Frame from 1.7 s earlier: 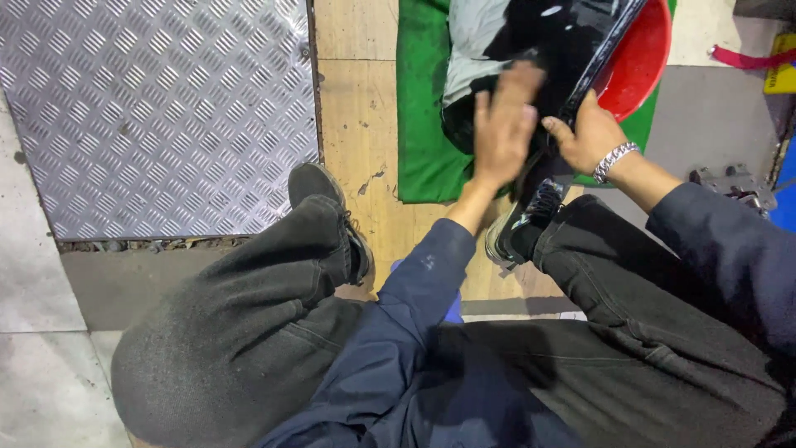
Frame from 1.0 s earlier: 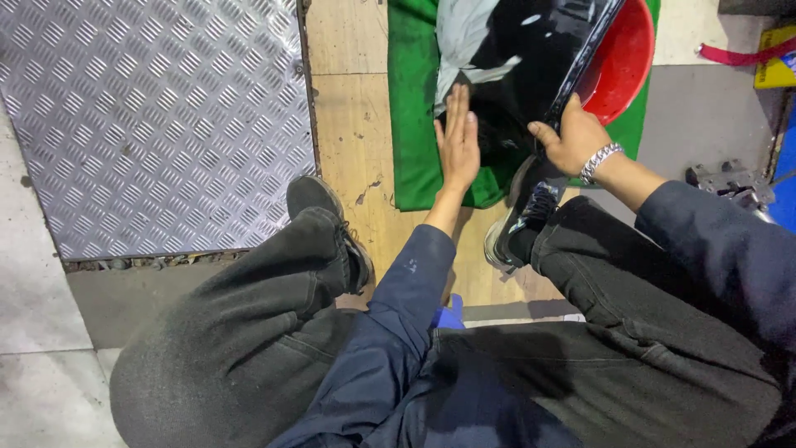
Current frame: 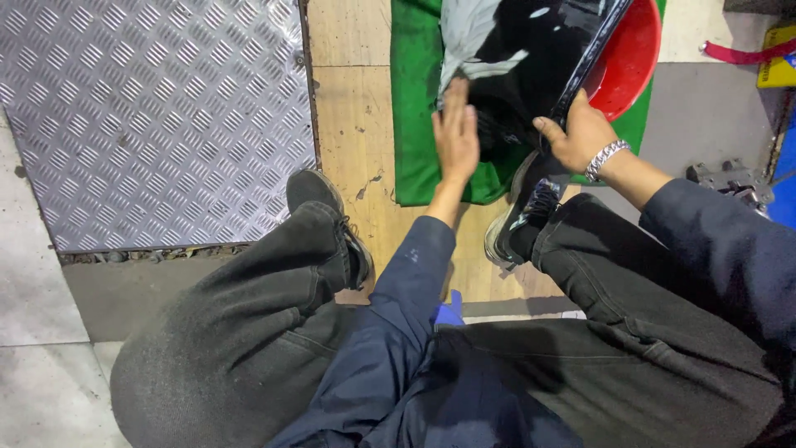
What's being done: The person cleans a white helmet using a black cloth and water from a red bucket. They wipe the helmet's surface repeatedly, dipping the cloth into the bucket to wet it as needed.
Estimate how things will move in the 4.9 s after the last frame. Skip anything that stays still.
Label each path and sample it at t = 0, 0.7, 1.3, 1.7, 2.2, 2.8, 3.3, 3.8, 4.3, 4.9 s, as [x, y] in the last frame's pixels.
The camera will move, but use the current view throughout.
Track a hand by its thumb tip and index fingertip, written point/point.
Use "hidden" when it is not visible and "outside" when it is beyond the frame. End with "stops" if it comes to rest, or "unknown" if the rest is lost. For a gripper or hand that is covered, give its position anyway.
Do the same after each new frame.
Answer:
black and white glossy shell (helmet): [527, 60] [527, 54] [516, 57] [523, 52] [526, 50] [515, 54] [519, 54] [512, 55] [513, 58] [509, 63]
small black cloth: [459, 82] [491, 73] [525, 64] [479, 78] [498, 70] [522, 58] [513, 62] [507, 65] [459, 88] [492, 77]
left hand: [477, 112]/[470, 84] [507, 104]/[495, 71] [530, 110]/[529, 74] [506, 114]/[493, 80] [504, 104]/[495, 71] [534, 106]/[534, 68] [530, 107]/[522, 71] [520, 112]/[518, 76] [489, 118]/[475, 86] [510, 122]/[499, 84]
right hand: [541, 122]/[573, 103] [542, 116]/[585, 87] [544, 119]/[574, 94] [541, 117]/[581, 93] [541, 115]/[576, 95] [546, 118]/[574, 87] [548, 118]/[577, 91] [539, 119]/[569, 91] stops

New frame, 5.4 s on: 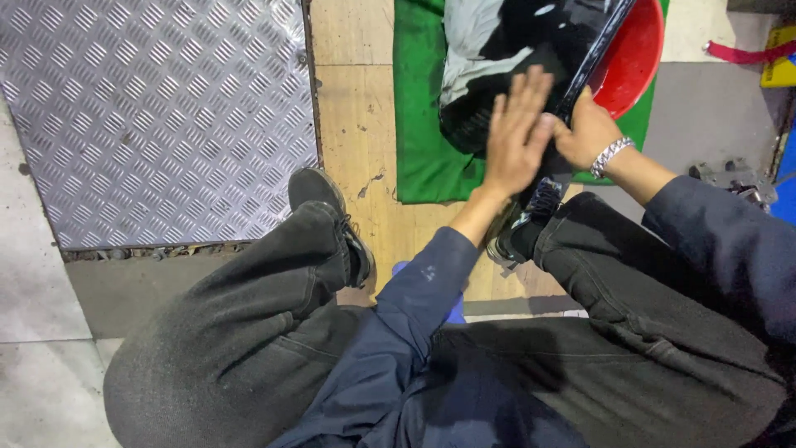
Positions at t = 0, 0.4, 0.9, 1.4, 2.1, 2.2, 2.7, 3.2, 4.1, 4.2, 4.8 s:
black and white glossy shell (helmet): [527, 55] [533, 50] [539, 49] [532, 51] [425, 3] [425, 3] [425, 3] [476, 42] [548, 11] [549, 12] [545, 18]
small black cloth: [540, 65] [498, 63] [458, 80] [456, 94] hidden hidden hidden [448, 60] [489, 55] [522, 53] [502, 59]
left hand: [545, 117]/[542, 76] [517, 109]/[506, 74] [468, 113]/[461, 80] [462, 109]/[458, 92] [520, 33]/[513, 34] [507, 24]/[499, 30] [502, 54]/[504, 50] [436, 70]/[448, 32] [522, 68]/[494, 50] [550, 70]/[519, 48] [545, 70]/[504, 53]
right hand: [553, 119]/[580, 90] [548, 116]/[583, 97] [544, 117]/[580, 97] [543, 114]/[577, 96] [501, 186]/[499, 128] [506, 191]/[502, 140] [513, 194]/[509, 159] [516, 106]/[542, 63] [566, 73]/[601, 52] [569, 73]/[603, 58] [571, 77]/[597, 62]

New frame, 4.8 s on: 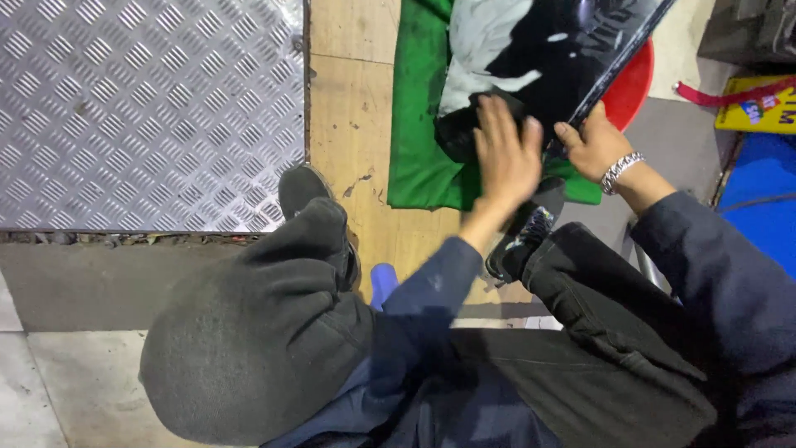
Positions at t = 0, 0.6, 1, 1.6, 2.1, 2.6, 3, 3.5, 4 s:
black and white glossy shell (helmet): [542, 67] [543, 63] [549, 58] [547, 56] [557, 47] [565, 44] [563, 42] [564, 41] [557, 49]
small black cloth: [495, 102] [482, 82] [489, 80] [515, 101] [495, 81] [503, 77] [477, 68] [479, 74] [489, 73]
left hand: [535, 122]/[497, 95] [519, 99]/[480, 82] [532, 95]/[488, 80] [563, 108]/[513, 94] [538, 91]/[496, 81] [544, 85]/[504, 75] [515, 76]/[477, 67] [515, 84]/[482, 71] [525, 85]/[491, 68]
right hand: [558, 128]/[584, 117] [566, 121]/[588, 99] [572, 117]/[584, 112] [565, 113]/[582, 109] [564, 116]/[580, 112] [569, 113]/[587, 109] stops

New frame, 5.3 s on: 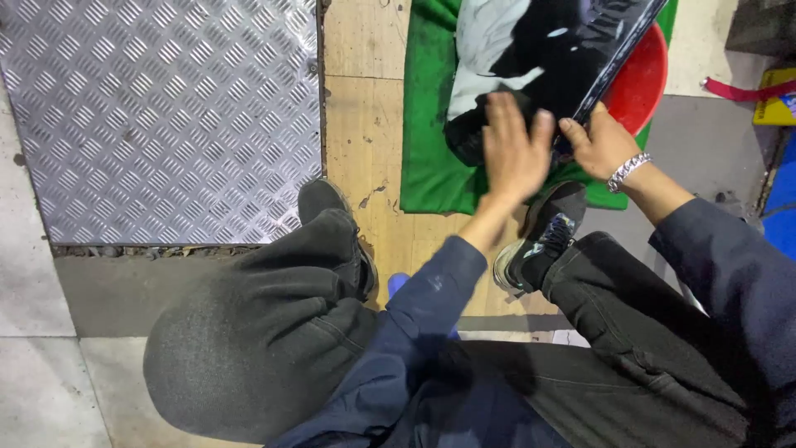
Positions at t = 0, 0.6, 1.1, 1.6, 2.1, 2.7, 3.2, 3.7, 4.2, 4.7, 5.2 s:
black and white glossy shell (helmet): [547, 67] [551, 65] [559, 63] [567, 60] [567, 54] [561, 59] [561, 53] [565, 56] [558, 64] [553, 65] [552, 74]
small black cloth: [505, 97] [473, 87] [490, 87] [518, 93] [526, 95] [484, 83] [491, 80] [506, 82] [522, 95] [526, 94] [506, 89]
left hand: [542, 114]/[501, 94] [508, 92]/[475, 84] [527, 99]/[492, 88] [554, 103]/[517, 89] [564, 99]/[522, 90] [523, 84]/[487, 79] [533, 87]/[494, 81] [549, 94]/[507, 84] [559, 108]/[518, 92] [562, 110]/[522, 90] [543, 98]/[505, 88]
right hand: [566, 124]/[581, 117] [563, 123]/[580, 116] [556, 131]/[585, 115] [558, 135]/[598, 114] [559, 132]/[601, 108] [555, 136]/[600, 110] stops

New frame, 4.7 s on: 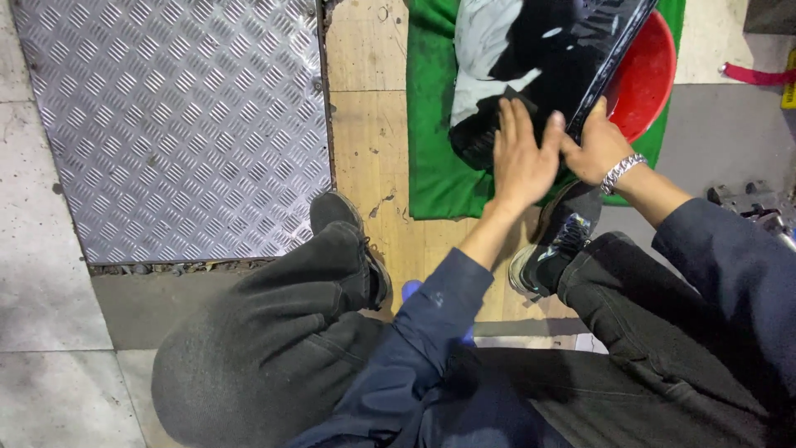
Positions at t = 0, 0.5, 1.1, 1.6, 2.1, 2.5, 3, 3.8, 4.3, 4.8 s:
black and white glossy shell (helmet): [542, 67] [543, 76] [547, 64] [539, 66] [543, 66] [548, 59] [555, 57] outside outside [545, 22]
small black cloth: [516, 101] [497, 98] [483, 98] [504, 113] [505, 108] [489, 94] [497, 101] [487, 102] [480, 92] [487, 105]
left hand: [554, 113]/[513, 97] [533, 103]/[497, 96] [520, 95]/[485, 100] [551, 113]/[507, 112] [545, 106]/[506, 105] [527, 95]/[492, 98] [533, 94]/[497, 102] [525, 93]/[483, 99] [517, 89]/[480, 89] [525, 105]/[489, 104]
right hand: [551, 135]/[596, 101] [552, 139]/[597, 104] [545, 140]/[594, 106] [548, 136]/[588, 108] [549, 140]/[595, 105] [547, 142]/[593, 106] [548, 141]/[598, 108] [543, 137]/[589, 105] [540, 132]/[588, 102] [535, 143]/[579, 110]

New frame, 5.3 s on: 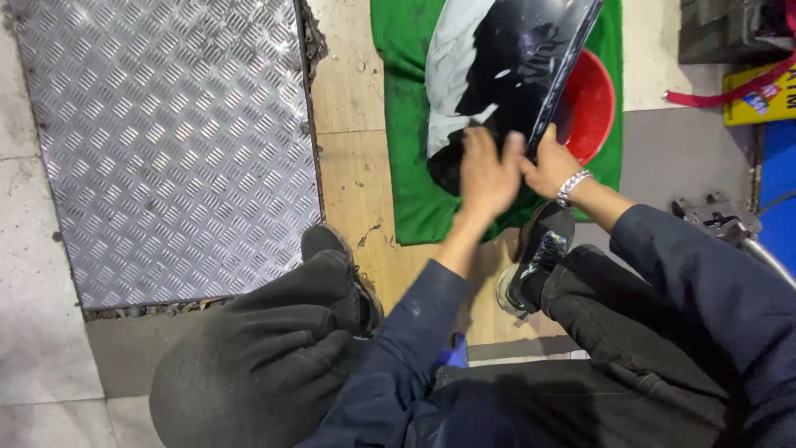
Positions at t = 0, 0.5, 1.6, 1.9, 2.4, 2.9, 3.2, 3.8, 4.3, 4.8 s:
black and white glossy shell (helmet): [505, 85] [501, 91] [507, 96] [504, 97] [501, 99] [498, 98] [498, 100] [495, 93] [496, 73] [474, 80]
small black cloth: [479, 129] [483, 133] [436, 144] [439, 151] [429, 160] [436, 130] [447, 118] [446, 135] [444, 144] [426, 145]
left hand: [517, 138]/[479, 130] [525, 144]/[484, 135] [464, 139]/[435, 142] [465, 155]/[445, 148] [448, 153]/[429, 159] [462, 140]/[441, 128] [470, 134]/[449, 119] [474, 140]/[450, 133] [477, 146]/[447, 140] [457, 151]/[431, 141]
right hand: [515, 159]/[551, 128] [513, 155]/[549, 124] [511, 156]/[552, 125] [508, 156]/[549, 124] [503, 160]/[544, 128] [504, 159]/[538, 130] [505, 157]/[540, 128] [515, 120]/[527, 123] [510, 130]/[521, 126] [489, 143]/[501, 140]

